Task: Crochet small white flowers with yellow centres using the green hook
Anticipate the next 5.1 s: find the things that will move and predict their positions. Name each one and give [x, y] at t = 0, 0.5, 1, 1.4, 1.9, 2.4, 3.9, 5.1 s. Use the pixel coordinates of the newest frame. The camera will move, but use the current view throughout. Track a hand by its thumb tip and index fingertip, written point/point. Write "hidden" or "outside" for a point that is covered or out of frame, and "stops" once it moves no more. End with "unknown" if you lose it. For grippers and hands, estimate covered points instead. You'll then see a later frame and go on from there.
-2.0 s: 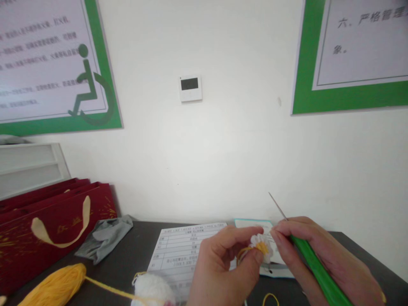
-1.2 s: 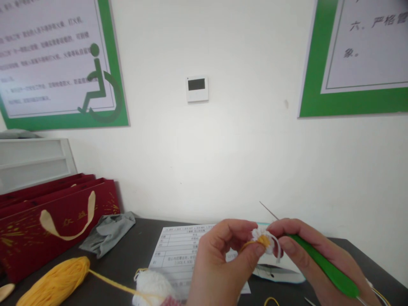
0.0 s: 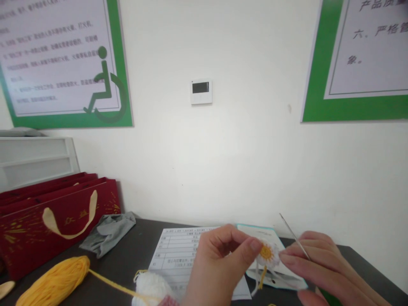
green-handled crochet hook: hidden [314, 266] [293, 285] outside outside outside outside outside
white crochet flower with yellow centre: [266, 252] [267, 252] [260, 262] [251, 284] [249, 296] [248, 292] stops
left hand: [265, 238]/[260, 255] [264, 239]/[256, 259] [253, 241]/[255, 259] [249, 284]/[242, 270] [253, 293]/[245, 272] [249, 289]/[242, 270] [248, 287]/[242, 271] [240, 281]/[235, 264]

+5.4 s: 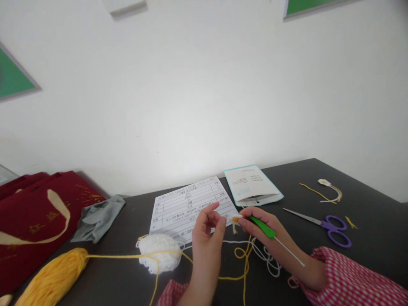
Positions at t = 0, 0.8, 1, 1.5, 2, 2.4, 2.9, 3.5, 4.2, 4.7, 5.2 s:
green-handled crochet hook: [263, 227] [268, 229] [265, 233] [265, 231] [265, 228] [266, 231] [269, 229] [266, 232] [266, 232] [264, 239] [264, 238]
white crochet flower with yellow centre: [235, 219] [233, 219] [236, 224] [238, 222] [232, 219] [226, 217] [232, 217] [233, 218] stops
left hand: [226, 216]/[220, 206] [234, 219]/[230, 205] [238, 222]/[234, 209] [238, 221]/[236, 219] [231, 217]/[231, 220] [227, 213]/[226, 218] [230, 215]/[231, 218] [233, 216]/[234, 223] [236, 218]/[236, 226] stops
right hand: [238, 219]/[242, 228] [242, 219]/[238, 220] [239, 223]/[236, 225] [241, 221]/[240, 227] [242, 218]/[242, 225] [242, 219]/[242, 226] [243, 216]/[240, 219] [239, 220]/[239, 227] [243, 217]/[243, 225] [241, 224]/[241, 230] [241, 223]/[241, 231]

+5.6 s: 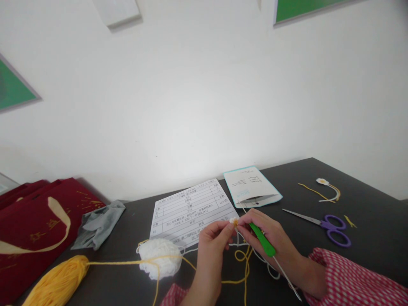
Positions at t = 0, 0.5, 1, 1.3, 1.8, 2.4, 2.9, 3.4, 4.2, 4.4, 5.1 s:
green-handled crochet hook: [263, 241] [263, 241] [265, 245] [267, 239] [267, 242] [267, 232] [270, 232] [271, 234] [271, 238] stops

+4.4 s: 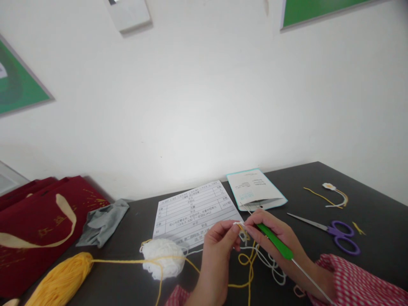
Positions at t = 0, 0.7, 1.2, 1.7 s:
left hand: [242, 224]/[240, 225] [241, 224]/[239, 225] [241, 224]/[238, 225] [237, 223]/[232, 218]

